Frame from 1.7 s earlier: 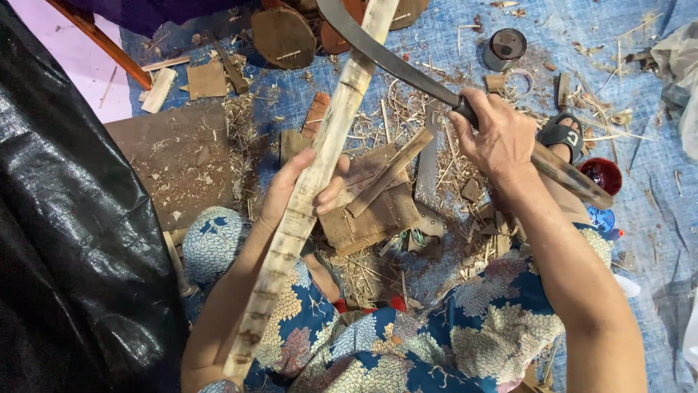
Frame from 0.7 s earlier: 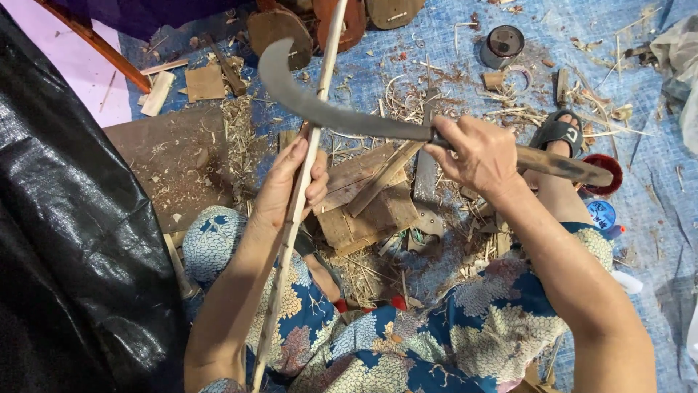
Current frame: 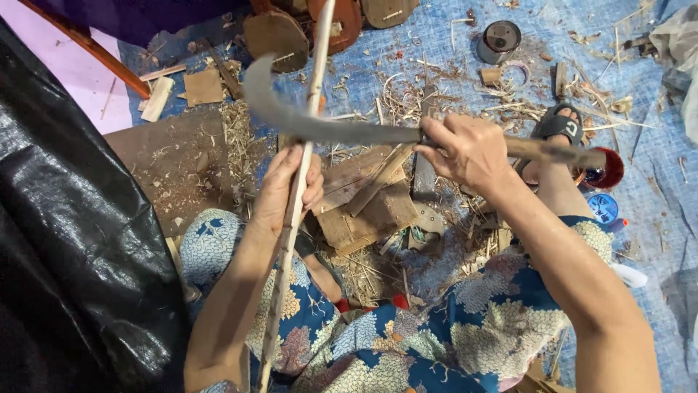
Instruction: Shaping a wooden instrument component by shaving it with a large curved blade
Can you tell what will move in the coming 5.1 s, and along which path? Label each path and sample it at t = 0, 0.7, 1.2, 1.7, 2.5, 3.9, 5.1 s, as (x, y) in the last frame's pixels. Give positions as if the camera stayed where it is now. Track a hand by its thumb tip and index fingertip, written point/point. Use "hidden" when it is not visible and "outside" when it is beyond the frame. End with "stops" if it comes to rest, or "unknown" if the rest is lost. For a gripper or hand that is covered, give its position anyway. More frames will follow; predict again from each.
large curved blade with wooden handle: (412, 135) (408, 133) (423, 90) (449, 81) (407, 133) (411, 120) (418, 117)
left hand: (298, 147)/(315, 126) (291, 143)/(305, 154) (301, 150)/(326, 125) (280, 138)/(334, 125) (280, 136)/(321, 143) (293, 144)/(319, 147) (302, 153)/(311, 138)
right hand: (417, 136)/(428, 120) (414, 140)/(427, 124) (434, 101)/(443, 95) (449, 87)/(469, 87) (408, 141)/(420, 124) (411, 131)/(425, 116) (418, 130)/(431, 116)

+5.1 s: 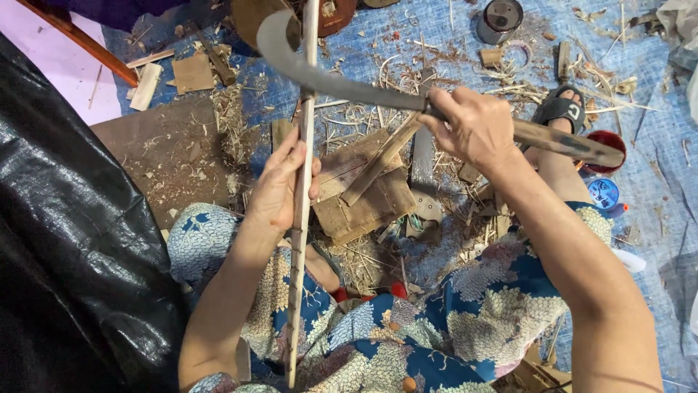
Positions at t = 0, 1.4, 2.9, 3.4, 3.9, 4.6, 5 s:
long pale wooden strip: (303, 180) (304, 179) (267, 130) (275, 148) (284, 147) (290, 161) (287, 151)
large curved blade with wooden handle: (419, 103) (430, 80) (429, 81) (397, 127) (408, 104) (434, 68) (400, 124)
left hand: (299, 143)/(308, 126) (307, 155)/(308, 118) (257, 113)/(274, 100) (263, 122)/(285, 136) (271, 125)/(304, 116) (283, 133)/(304, 104) (277, 128)/(292, 112)
right hand: (419, 117)/(432, 102) (432, 82)/(455, 83) (426, 92)/(445, 82) (401, 131)/(414, 115) (410, 117)/(422, 100) (431, 73)/(450, 71) (406, 128)/(420, 113)

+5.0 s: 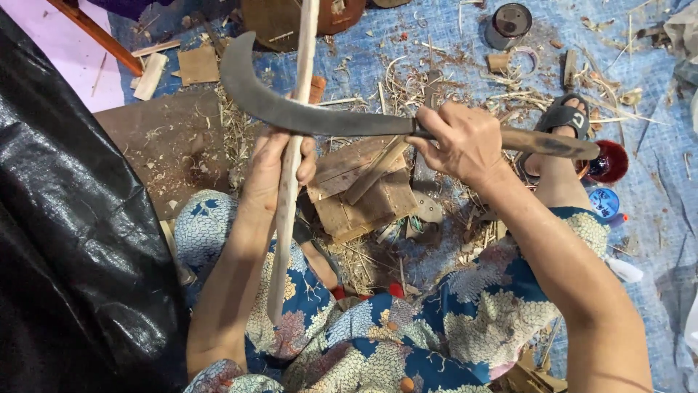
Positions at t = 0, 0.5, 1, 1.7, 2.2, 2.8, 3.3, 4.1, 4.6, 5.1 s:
long pale wooden strip: (293, 147) (295, 152) (296, 154) (306, 160) (298, 159) (296, 161) (289, 174) (294, 161) (301, 162) (300, 168)
large curved blade with wooden handle: (406, 126) (407, 113) (407, 122) (416, 93) (452, 68) (409, 116) (398, 141) (402, 128) (408, 118) (433, 93)
left hand: (285, 124)/(299, 108) (289, 126)/(304, 111) (292, 130)/(301, 103) (303, 136)/(311, 108) (296, 138)/(322, 118) (286, 128)/(296, 165) (284, 140)/(298, 168) (282, 128)/(294, 167) (289, 134)/(303, 173) (289, 131)/(313, 148)
right hand: (411, 130)/(425, 116) (410, 122)/(424, 109) (411, 120)/(427, 107) (415, 109)/(434, 97) (451, 74)/(462, 70) (409, 129)/(423, 117) (406, 138)/(421, 124) (405, 140)/(418, 123) (411, 129)/(425, 113) (432, 104)/(451, 92)

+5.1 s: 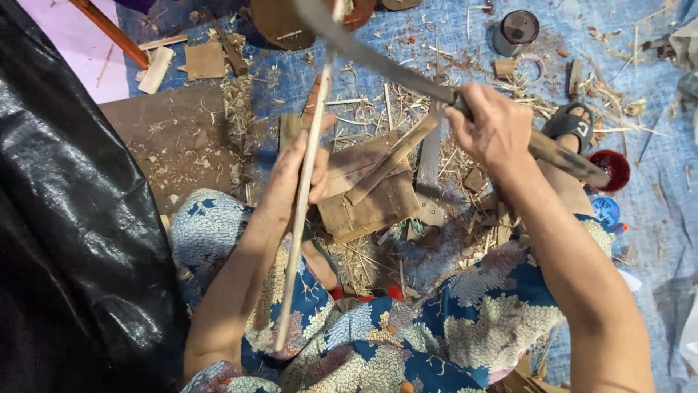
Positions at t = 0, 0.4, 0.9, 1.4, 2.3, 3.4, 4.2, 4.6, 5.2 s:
long pale wooden strip: (309, 166) (304, 170) (307, 168) (308, 170) (308, 172) (300, 178) (308, 171) (311, 171) (305, 177)
large curved blade with wooden handle: (445, 95) (415, 135) (419, 117) (416, 130) (420, 112) (412, 129) (434, 99) (446, 95) (445, 93)
left hand: (300, 128)/(323, 147) (300, 134)/(319, 134) (304, 136)/(325, 122) (308, 144)/(319, 121) (304, 144)/(325, 131) (299, 133)/(299, 179) (297, 140)/(318, 170) (287, 130)/(340, 123) (296, 125)/(331, 138)
right hand: (443, 107)/(463, 95) (419, 137)/(434, 122) (420, 131)/(435, 122) (420, 129)/(435, 121) (419, 123)/(436, 113) (416, 134)/(431, 125) (432, 116)/(449, 108) (443, 109)/(458, 94) (444, 107)/(464, 95)

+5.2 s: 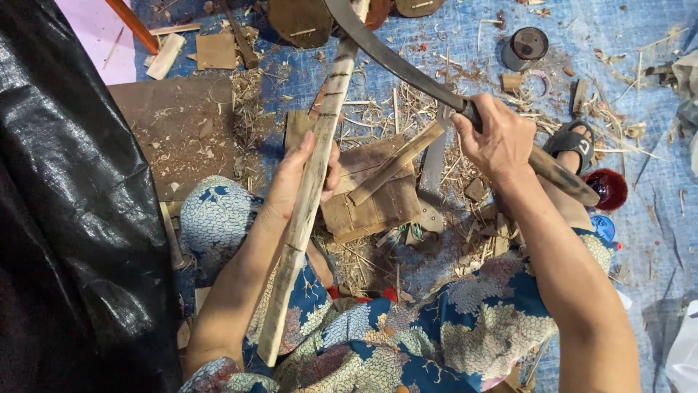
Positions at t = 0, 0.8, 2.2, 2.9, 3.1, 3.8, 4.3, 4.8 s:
long pale wooden strip: (313, 175) (309, 173) (302, 187) (299, 190) (298, 191) (312, 188) (316, 182) (314, 167)
large curved blade with wooden handle: (454, 102) (454, 100) (413, 149) (411, 154) (415, 145) (450, 96) (495, 72) (472, 80)
left hand: (308, 122)/(340, 137) (308, 133)/(353, 123) (304, 136)/(313, 149) (300, 141)/(305, 170) (306, 137)/(305, 165) (318, 139)/(338, 141) (318, 145)/(340, 123) (302, 103)/(315, 108)
right hand: (452, 115)/(471, 105) (452, 113)/(472, 103) (418, 155)/(434, 138) (417, 164)/(430, 143) (422, 157)/(436, 141) (443, 110)/(457, 108) (493, 70)/(507, 81) (466, 85)/(492, 94)

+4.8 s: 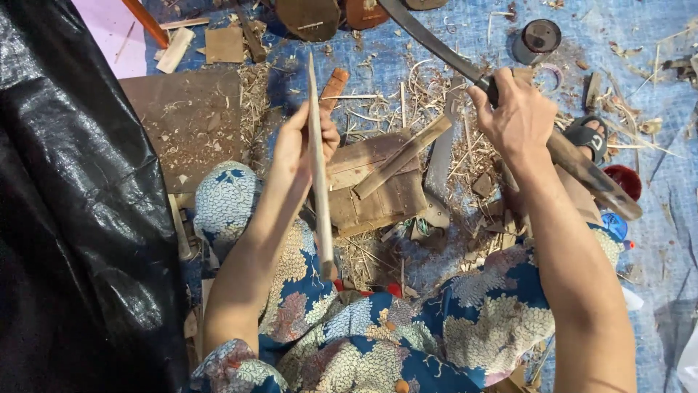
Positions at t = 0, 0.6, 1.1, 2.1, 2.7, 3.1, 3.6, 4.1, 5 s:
long pale wooden strip: (318, 164) (306, 122) (307, 123) (308, 132) (316, 138) (323, 142) (342, 153) (322, 165) (331, 149)
large curved blade with wooden handle: (478, 77) (494, 65) (482, 76) (450, 108) (447, 113) (450, 104) (487, 79) (446, 103) (449, 115)
left hand: (308, 100)/(321, 105) (312, 52)/(343, 42) (327, 72)/(349, 66) (326, 75)/(328, 97) (324, 94)/(336, 107) (326, 106)/(346, 107) (344, 131)/(363, 121) (332, 121)/(346, 122) (337, 105)/(352, 79)
right hand: (472, 83)/(498, 92) (484, 69)/(509, 83) (475, 82)/(497, 89) (448, 119)/(465, 111) (451, 121)/(468, 116) (447, 117)/(467, 116) (479, 85)/(499, 90) (444, 109)/(465, 105) (449, 124)/(455, 112)

